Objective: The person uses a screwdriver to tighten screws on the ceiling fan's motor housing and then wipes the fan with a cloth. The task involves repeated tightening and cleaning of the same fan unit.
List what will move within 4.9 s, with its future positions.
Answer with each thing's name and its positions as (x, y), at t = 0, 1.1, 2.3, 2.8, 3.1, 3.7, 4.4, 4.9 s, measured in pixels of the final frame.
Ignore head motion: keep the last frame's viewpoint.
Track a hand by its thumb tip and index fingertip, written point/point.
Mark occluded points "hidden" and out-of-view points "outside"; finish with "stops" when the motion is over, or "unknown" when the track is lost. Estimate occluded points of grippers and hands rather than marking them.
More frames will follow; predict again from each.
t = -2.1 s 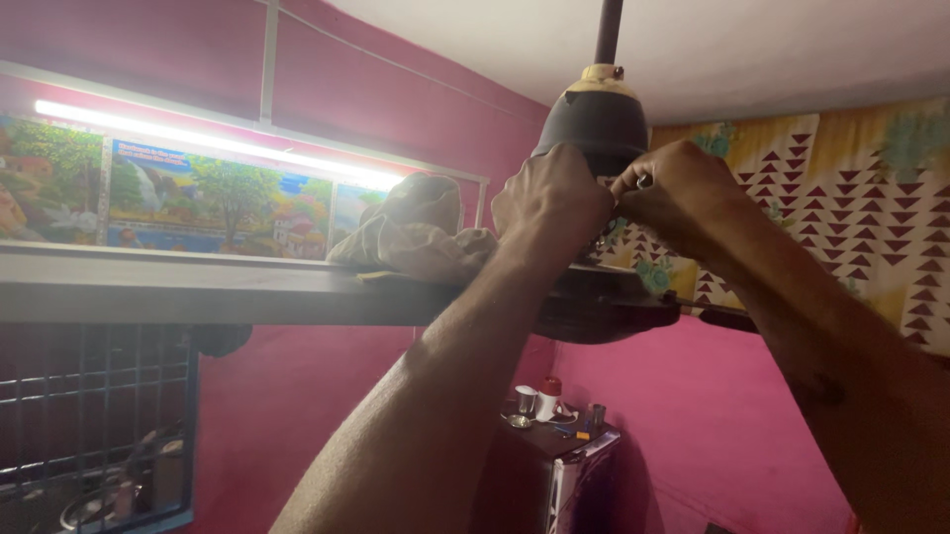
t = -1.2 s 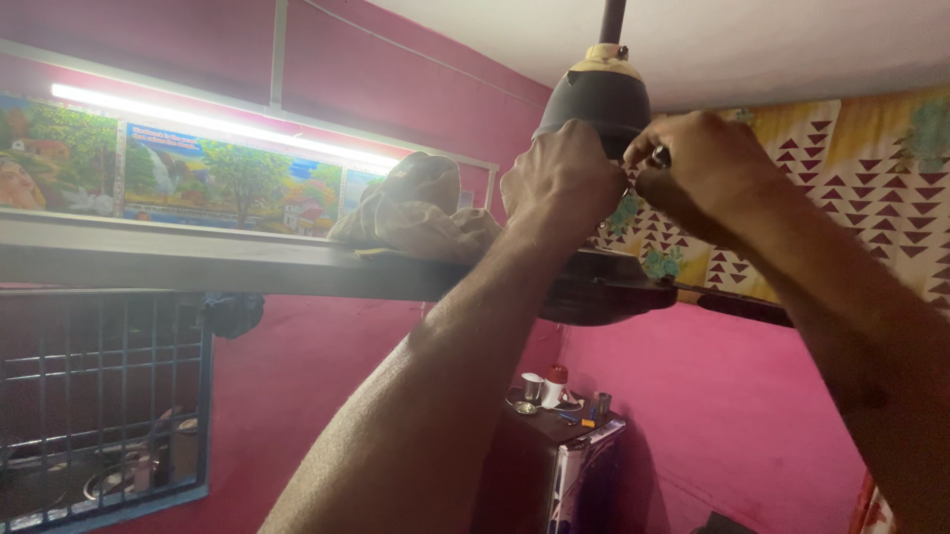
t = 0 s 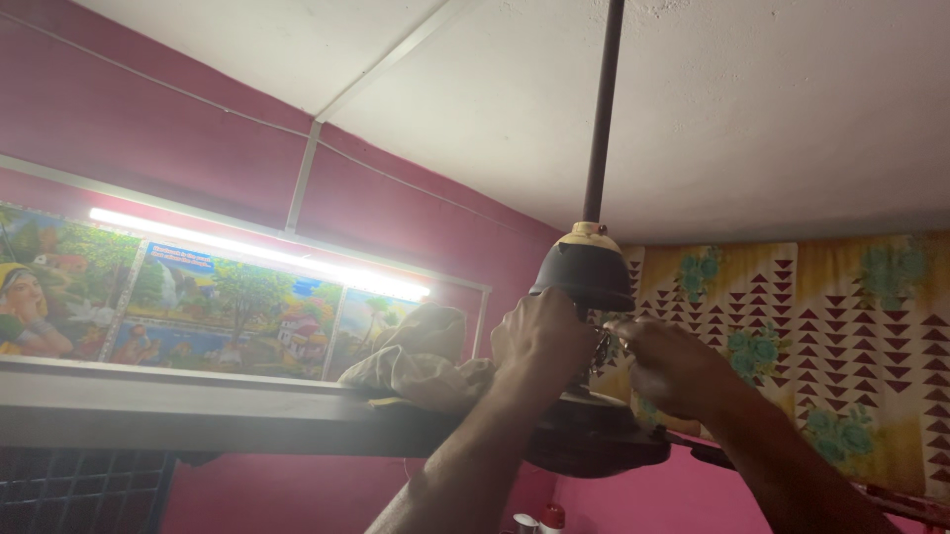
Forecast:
tester screwdriver: (641, 389) (686, 410) hidden (729, 381) (698, 356) (658, 343) (652, 320) (718, 291)
left hand: (588, 335)/(570, 329) (581, 336)/(567, 334) (574, 345)/(565, 335) (575, 364)/(567, 344) (584, 344)/(578, 337) (584, 348)/(581, 347) (601, 350)/(592, 340) (589, 275)/(573, 295)
right hand: (643, 359)/(609, 321) (621, 362)/(611, 325) (654, 365)/(643, 324) (666, 320)/(685, 311) (684, 292)/(706, 308) (654, 318)/(670, 324) (639, 317)/(642, 314) (746, 254)/(766, 235)

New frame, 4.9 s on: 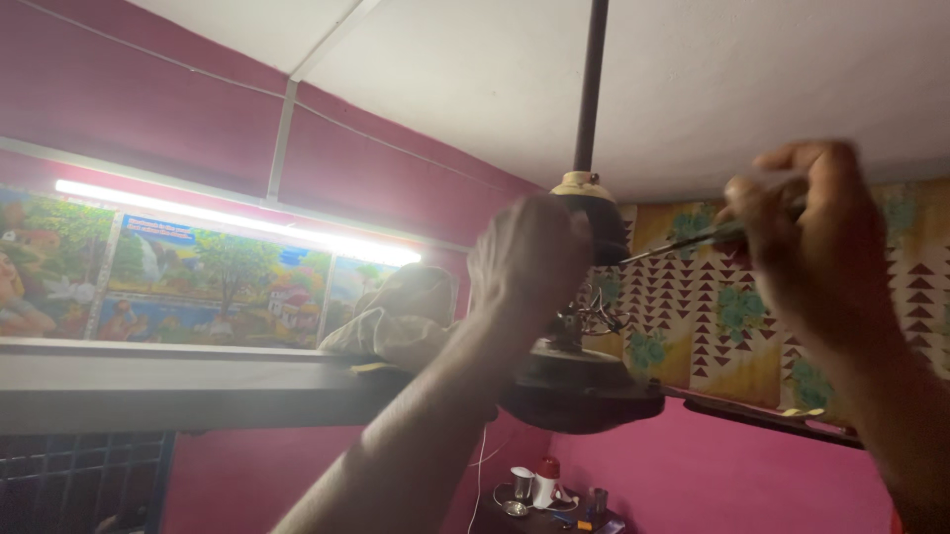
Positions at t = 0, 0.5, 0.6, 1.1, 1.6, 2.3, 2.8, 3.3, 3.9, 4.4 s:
tester screwdriver: (715, 234) (754, 320) (725, 304) (703, 291) hidden hidden (700, 255) (695, 232) (700, 230) (694, 243)
left hand: (579, 222)/(563, 244) (627, 196)/(591, 213) (622, 207)/(584, 215) (638, 234)/(539, 207) (639, 244)/(538, 205) (636, 238)/(617, 228) (640, 246)/(551, 185) (639, 247)/(555, 197) (642, 243)/(557, 198) (639, 253)/(594, 199)
right hand: (747, 192)/(768, 172) (653, 215)/(659, 248) (636, 194)/(636, 227) (611, 203)/(622, 203) (575, 179)/(610, 184) (572, 167)/(606, 168) (594, 176)/(622, 177) (610, 180)/(629, 188) (616, 175)/(631, 181) (609, 182)/(624, 189)

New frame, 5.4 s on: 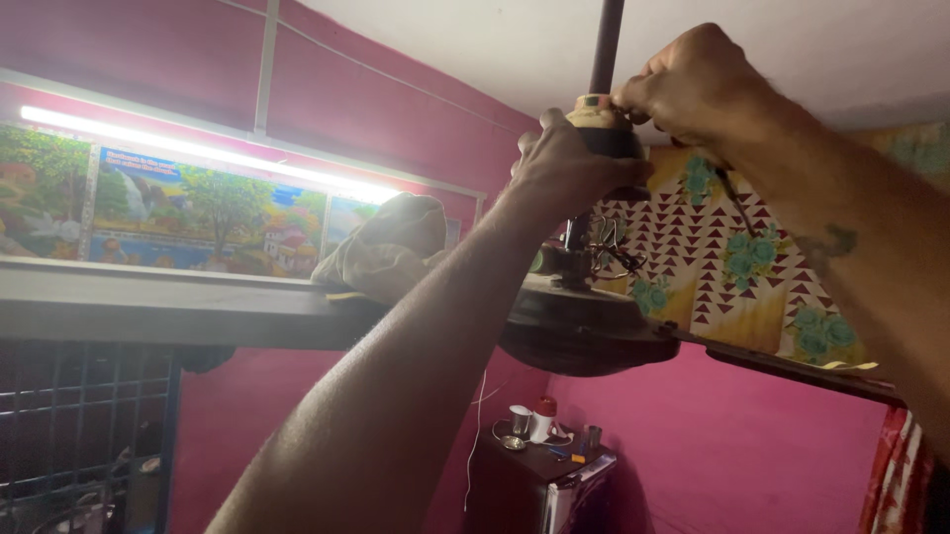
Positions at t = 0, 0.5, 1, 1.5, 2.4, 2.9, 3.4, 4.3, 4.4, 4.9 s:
tester screwdriver: (727, 185) (727, 182) (713, 196) (725, 228) (738, 239) (670, 290) (728, 277) (718, 293) (715, 298) (684, 313)
black and cream fan canopy cover: (597, 148) (599, 154) (593, 164) (592, 180) (593, 226) (578, 245) (580, 241) (578, 240) stops
left hand: (651, 177)/(555, 124) (652, 193)/(552, 130) (648, 190)/(552, 137) (649, 204)/(554, 151) (648, 254)/(554, 197) (628, 274)/(531, 209) (632, 272)/(536, 203) (633, 264)/(536, 215) (635, 265)/(536, 218) (636, 258)/(535, 210)
right hand: (615, 99)/(638, 105) (627, 106)/(640, 111) (611, 119)/(623, 123) (615, 134)/(623, 140) (714, 145)/(696, 164) (710, 171)/(711, 158) (734, 267)/(728, 268) (727, 291)/(728, 276) (732, 294)/(733, 278) (678, 322)/(704, 318)

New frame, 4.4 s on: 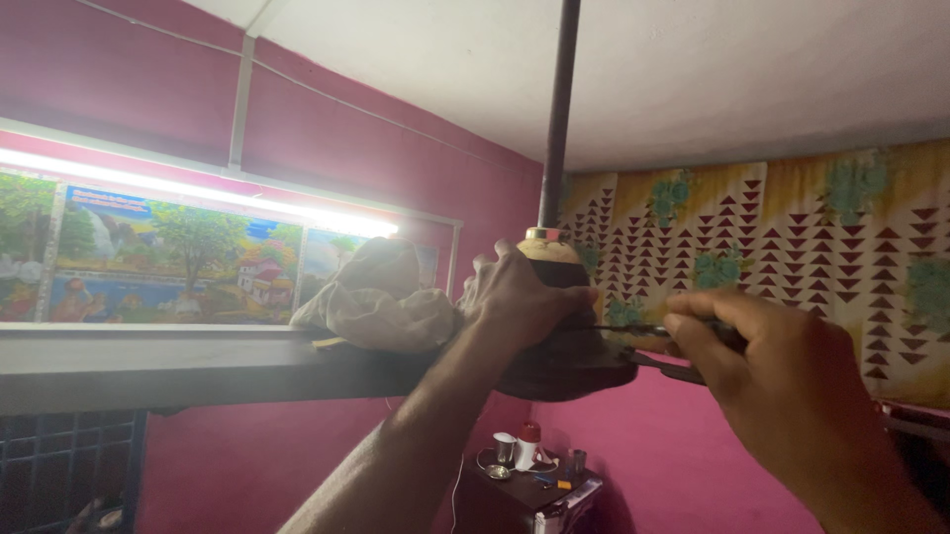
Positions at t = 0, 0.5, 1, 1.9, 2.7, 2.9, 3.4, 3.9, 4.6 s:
tester screwdriver: (668, 331) (642, 345) (623, 341) (614, 343) (626, 350) (615, 346) (662, 350) (734, 229) (475, 324)
beige cloth: (374, 301) (374, 301) (374, 301) (374, 301) (374, 301) (374, 301) (374, 301) (374, 301) (350, 412)
left hand: (597, 300)/(505, 257) (597, 294)/(504, 250) (594, 293)/(502, 252) (594, 303)/(486, 238) (595, 308)/(502, 258) (597, 305)/(503, 255) (597, 316)/(502, 258) (602, 317)/(504, 259) (605, 306)/(531, 252)
right hand: (681, 327)/(683, 311) (636, 354)/(660, 349) (606, 344)/(629, 343) (613, 354)/(643, 352) (610, 360)/(635, 357) (611, 364)/(632, 361) (656, 359)/(663, 341) (761, 185)/(794, 150) (409, 325)/(400, 330)

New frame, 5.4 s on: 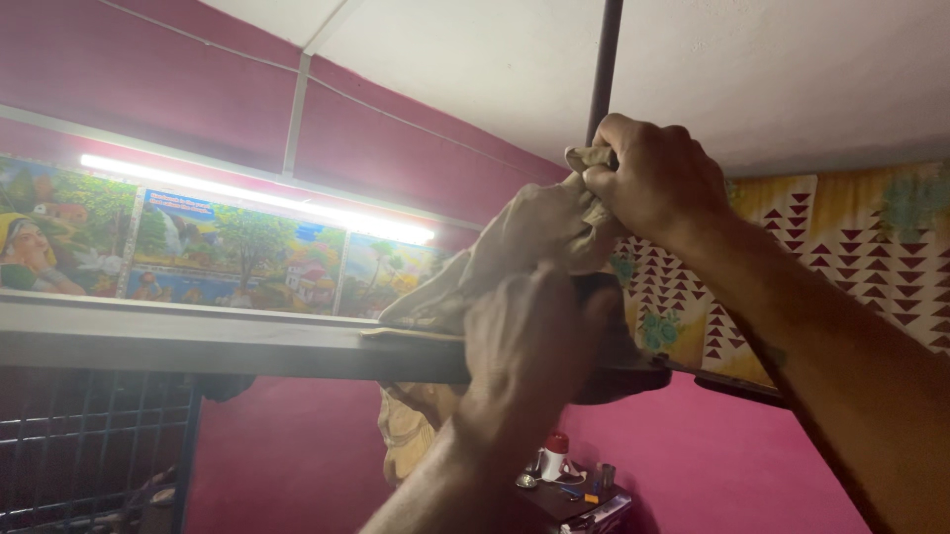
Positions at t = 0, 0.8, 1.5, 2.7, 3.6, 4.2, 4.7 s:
tester screwdriver: hidden (686, 236) (750, 286) hidden hidden hidden hidden
beige cloth: (512, 260) (564, 212) (597, 272) (606, 336) (620, 358) (691, 309) (387, 316)
left hand: (603, 308)/(566, 314) (592, 128)/(563, 66) (595, 223)/(611, 211) (633, 261)/(582, 244) (602, 291)/(563, 260) (604, 289)/(574, 270) (618, 324)/(585, 301)
right hand: (597, 175)/(608, 164) (600, 142)/(601, 121) (634, 206)/(616, 208) (632, 339)/(636, 343) (638, 363)/(636, 364) (731, 292)/(719, 278) (429, 319)/(421, 317)

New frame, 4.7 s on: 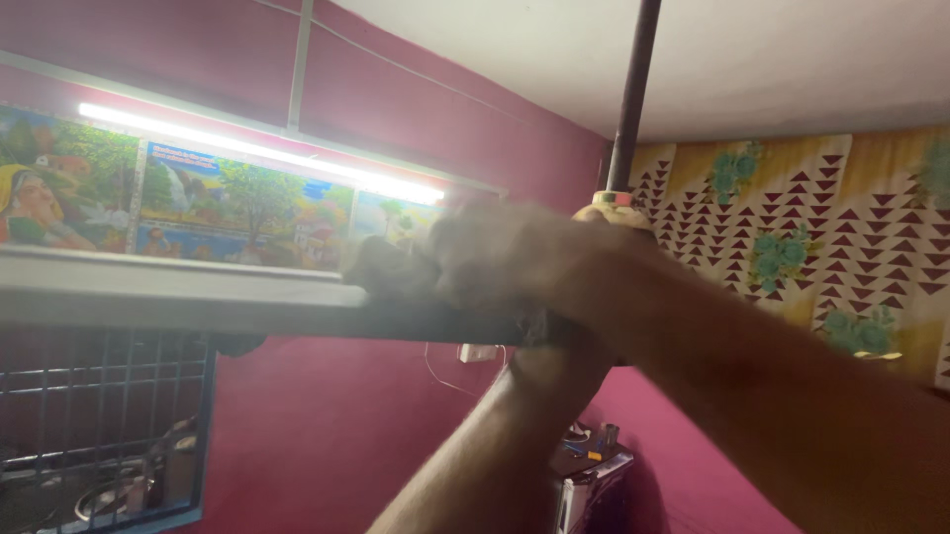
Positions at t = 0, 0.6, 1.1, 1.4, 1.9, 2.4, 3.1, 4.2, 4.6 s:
tester screwdriver: hidden hidden hidden hidden hidden hidden (780, 154) (740, 207) (748, 224)
beige cloth: (404, 270) (419, 237) (441, 252) (444, 247) (431, 255) (425, 247) (423, 258) stops
left hand: (649, 285)/(613, 261) (505, 306)/(468, 270) (498, 310)/(497, 294) (506, 315)/(492, 270) (495, 318)/(458, 277) (500, 312)/(470, 274) (803, 215)/(795, 215) (674, 239)/(646, 223) (669, 230)/(653, 240)
right hand: (448, 274)/(439, 272) (526, 286)/(526, 296) (532, 305)/(511, 271) (531, 308)/(530, 304) (555, 344)/(521, 323) (570, 347)/(549, 326) outside (747, 196)/(759, 176) (796, 160)/(789, 180)

